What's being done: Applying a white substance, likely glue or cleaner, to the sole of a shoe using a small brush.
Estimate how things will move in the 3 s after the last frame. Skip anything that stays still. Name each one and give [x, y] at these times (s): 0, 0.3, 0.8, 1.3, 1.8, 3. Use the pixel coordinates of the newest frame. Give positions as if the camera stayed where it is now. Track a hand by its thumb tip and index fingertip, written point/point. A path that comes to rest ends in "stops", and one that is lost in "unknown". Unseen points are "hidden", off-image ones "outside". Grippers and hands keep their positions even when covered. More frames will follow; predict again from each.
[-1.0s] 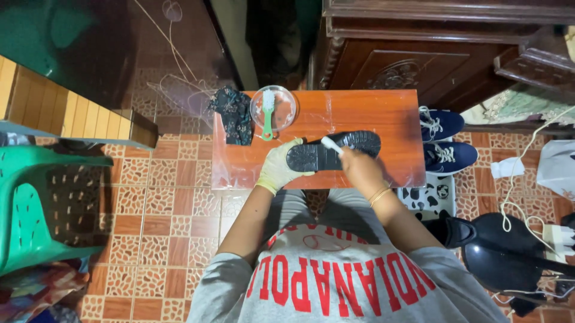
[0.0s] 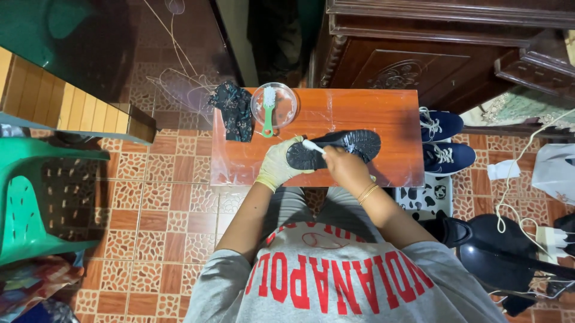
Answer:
small white brush: [315, 147] [312, 146] [303, 153] [303, 150] [305, 162] [361, 143]
right hand: [325, 159]/[327, 157] [324, 157]/[326, 156] [316, 161]/[315, 160] [317, 158]/[315, 156] [319, 170]/[316, 166] [370, 156]/[368, 160]

